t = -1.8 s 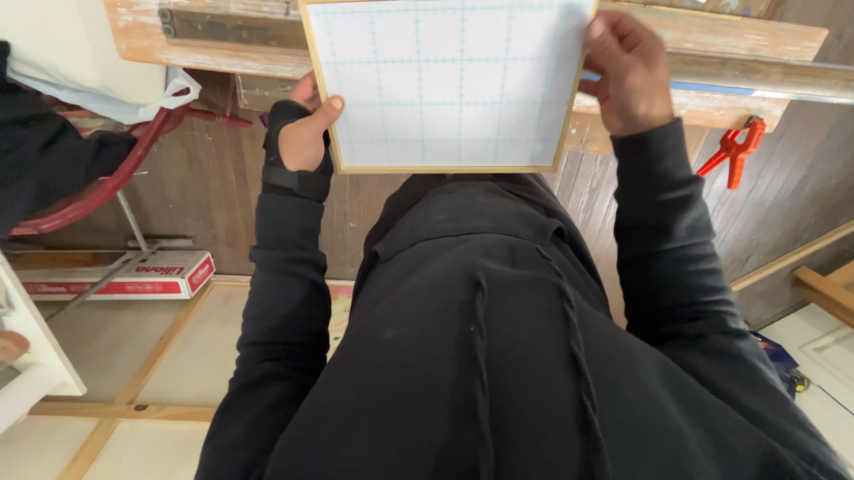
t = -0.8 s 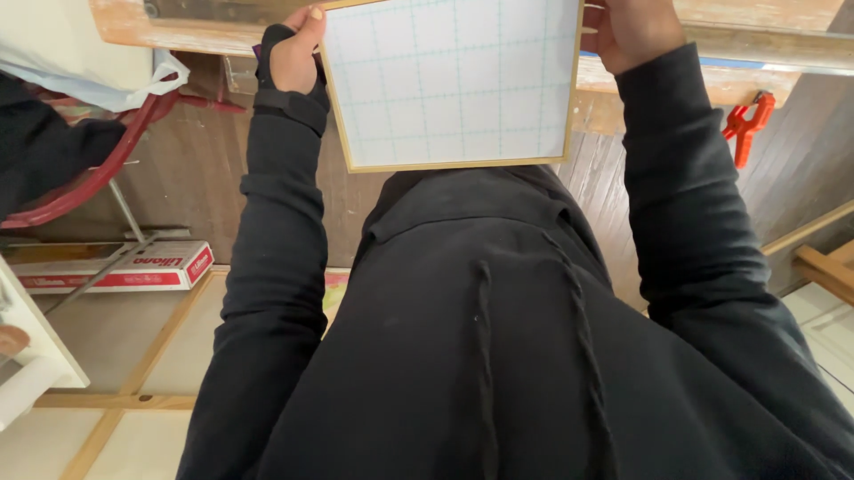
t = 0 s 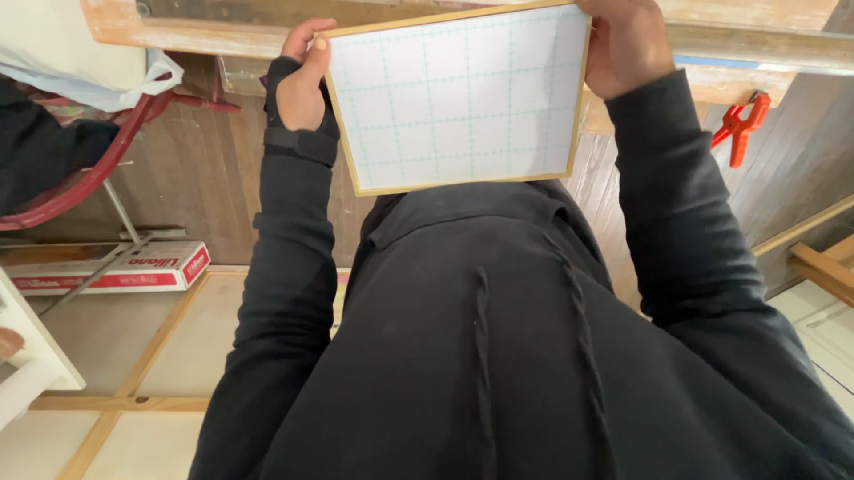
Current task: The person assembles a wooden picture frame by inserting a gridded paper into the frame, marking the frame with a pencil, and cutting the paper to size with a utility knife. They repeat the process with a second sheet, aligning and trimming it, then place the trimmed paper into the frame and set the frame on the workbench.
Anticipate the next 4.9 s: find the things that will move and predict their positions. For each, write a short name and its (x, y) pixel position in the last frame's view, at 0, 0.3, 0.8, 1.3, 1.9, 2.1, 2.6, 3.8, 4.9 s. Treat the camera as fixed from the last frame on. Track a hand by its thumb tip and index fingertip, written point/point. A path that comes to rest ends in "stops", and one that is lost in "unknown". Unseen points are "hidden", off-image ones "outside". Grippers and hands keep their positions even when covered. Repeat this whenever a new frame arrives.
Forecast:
light wooden picture frame: (459, 99) (455, 85) (457, 87) (466, 81) (438, 59) (408, 36) (386, 21) outside outside
white gridded sheet: (459, 99) (457, 84) (459, 86) (463, 79) (422, 48) (386, 17) outside hidden hidden
left hand: (319, 42)/(328, 22) (302, 40)/(319, 20) (315, 54)/(319, 23) (338, 65)/(335, 31) (286, 64)/(311, 45) (261, 57)/(290, 43) (292, 106)/(295, 76) outside outside
right hand: (588, 2)/(576, 4) (602, 12)/outside (586, 24)/(588, 7) (586, 23)/(591, 1) (560, 1)/outside (530, 52)/(534, 19) (513, 59)/(522, 12) unknown

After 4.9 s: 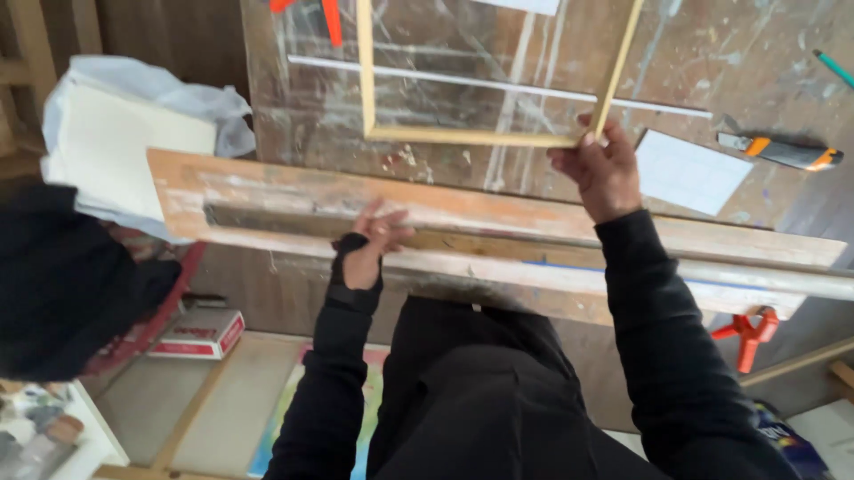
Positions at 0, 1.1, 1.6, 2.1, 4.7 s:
light wooden picture frame: (494, 33) (492, 135) stops
left hand: (380, 226)/(379, 198) outside unknown
right hand: (588, 131)/(582, 114) (530, 158)/(538, 158) outside outside outside

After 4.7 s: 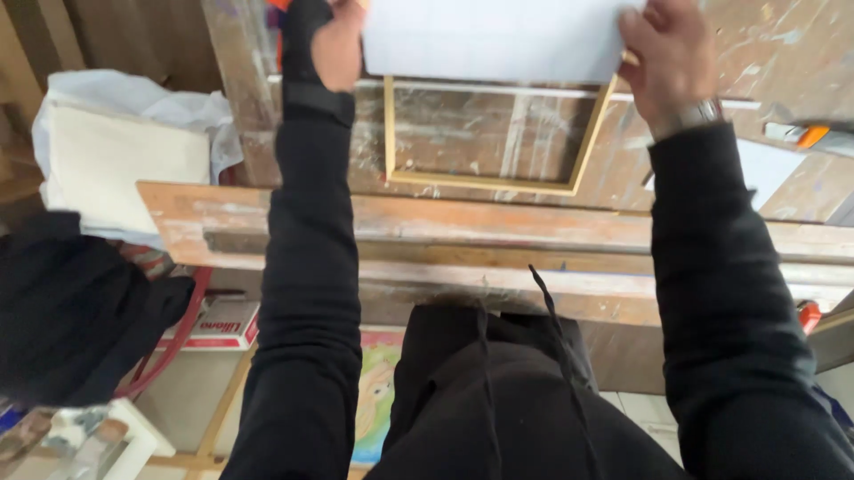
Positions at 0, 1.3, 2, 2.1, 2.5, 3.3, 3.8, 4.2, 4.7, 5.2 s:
white gridded sheet: (494, 35) (607, 270) (725, 310) (729, 324) (643, 379) (609, 348) (615, 339) (602, 309) (605, 315) (612, 314)
right hand: (634, 14)/(630, 6) (724, 294)/(698, 282) (794, 308)/(798, 286) (809, 322)/(806, 300) (642, 344)/(632, 335) (615, 328)/(621, 315) (619, 321)/(629, 305) (638, 362)/(634, 365) (645, 361)/(647, 354) (656, 363)/(657, 352)

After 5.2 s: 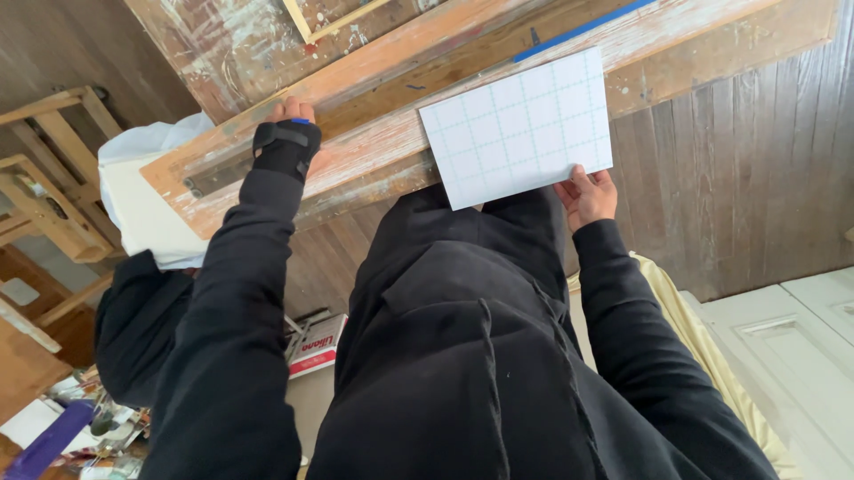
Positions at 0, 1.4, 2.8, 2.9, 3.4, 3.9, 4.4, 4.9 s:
white gridded sheet: (518, 129) (491, 104) (481, 96) (481, 96) (474, 72) stops
left hand: (323, 154)/(307, 116) (318, 164)/(309, 134) (313, 150)/(303, 124) (319, 140)/(309, 120) (387, 105)/(385, 69) (389, 114)/(375, 68) (383, 108)/(376, 68) (381, 106)/(377, 67)
right hand: (579, 167)/(581, 156) (569, 126)/(564, 123) (573, 113)/(571, 141) (584, 109)/(590, 126) (599, 47)/outside (590, 38)/outside (596, 28)/outside (599, 25)/outside

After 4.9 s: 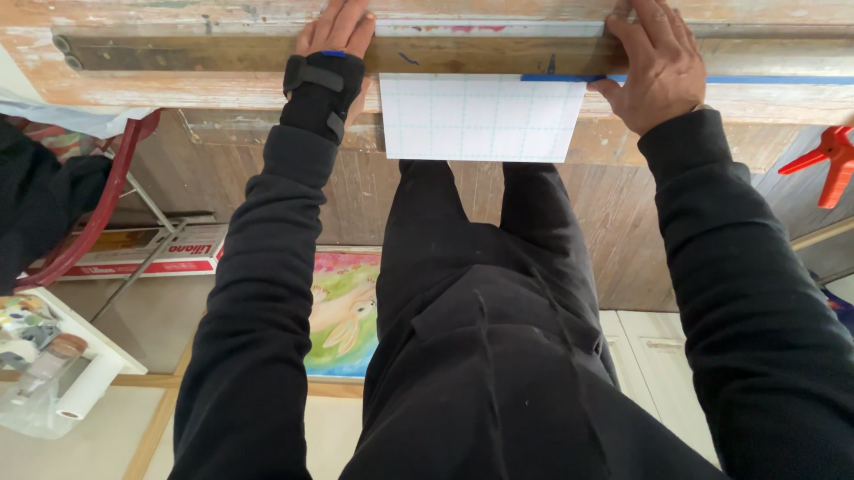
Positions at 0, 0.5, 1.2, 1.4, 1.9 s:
left hand: (357, 64)/(367, 20) (367, 64)/(377, 14) (369, 60)/(379, 13) (370, 60)/(380, 16) (374, 69)/(379, 18)

